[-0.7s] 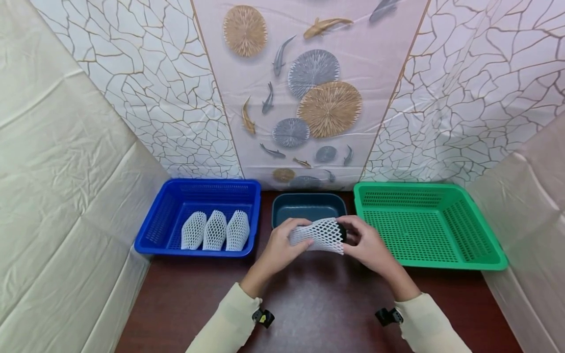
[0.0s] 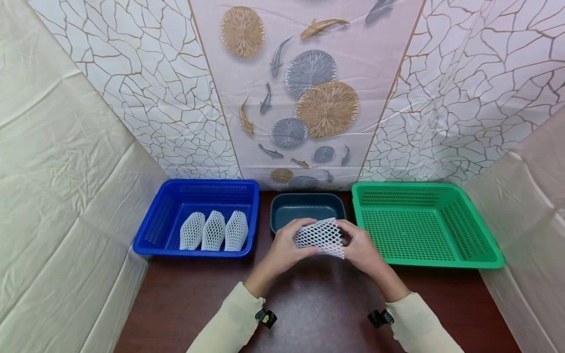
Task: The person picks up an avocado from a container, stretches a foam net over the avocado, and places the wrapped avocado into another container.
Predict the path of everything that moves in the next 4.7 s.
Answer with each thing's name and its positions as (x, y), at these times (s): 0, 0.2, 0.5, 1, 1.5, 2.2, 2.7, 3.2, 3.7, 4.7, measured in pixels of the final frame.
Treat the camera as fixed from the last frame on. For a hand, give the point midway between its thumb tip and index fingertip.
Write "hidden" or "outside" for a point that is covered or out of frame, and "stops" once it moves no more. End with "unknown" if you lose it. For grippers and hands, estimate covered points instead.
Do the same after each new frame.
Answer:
white foam net sleeve: (320, 237) (320, 237) (318, 242) (316, 243) (304, 238) (260, 212) (228, 204) (201, 205) (184, 212) (173, 219)
dark green avocado: (325, 235) (323, 235) (316, 241) (314, 243) (302, 238) (257, 213) (225, 205) (198, 207) (182, 214) (172, 221)
left hand: (324, 234) (324, 235) (323, 240) (325, 241) (312, 237) (268, 209) (235, 202) (206, 203) (189, 209) (177, 220)
right hand: (331, 232) (329, 233) (326, 237) (324, 238) (323, 233) (301, 234) (273, 243) (259, 251) (254, 256) (251, 259)

